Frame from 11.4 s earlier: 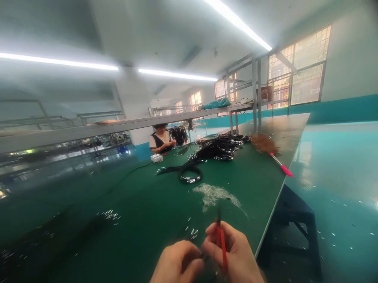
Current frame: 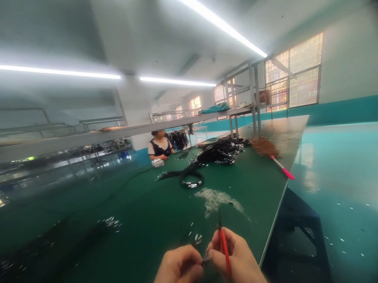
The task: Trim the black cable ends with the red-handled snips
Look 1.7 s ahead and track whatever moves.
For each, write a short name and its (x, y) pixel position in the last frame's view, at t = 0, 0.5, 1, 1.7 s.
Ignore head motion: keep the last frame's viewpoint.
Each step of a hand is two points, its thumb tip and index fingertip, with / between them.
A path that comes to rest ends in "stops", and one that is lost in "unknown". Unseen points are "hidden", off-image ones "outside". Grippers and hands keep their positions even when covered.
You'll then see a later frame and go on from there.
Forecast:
red-handled snips: (222, 238) (221, 246) (221, 245) (224, 242)
right hand: (209, 253)/(213, 247) (207, 265)/(210, 256) (205, 272)/(213, 259) (209, 261)/(216, 255)

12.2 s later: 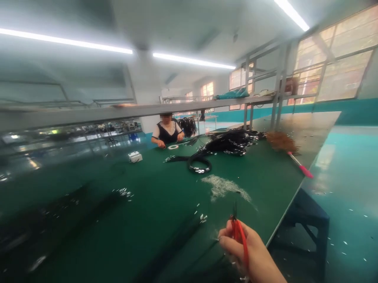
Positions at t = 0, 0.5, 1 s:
single black cable: (198, 260) (192, 265) (208, 250)

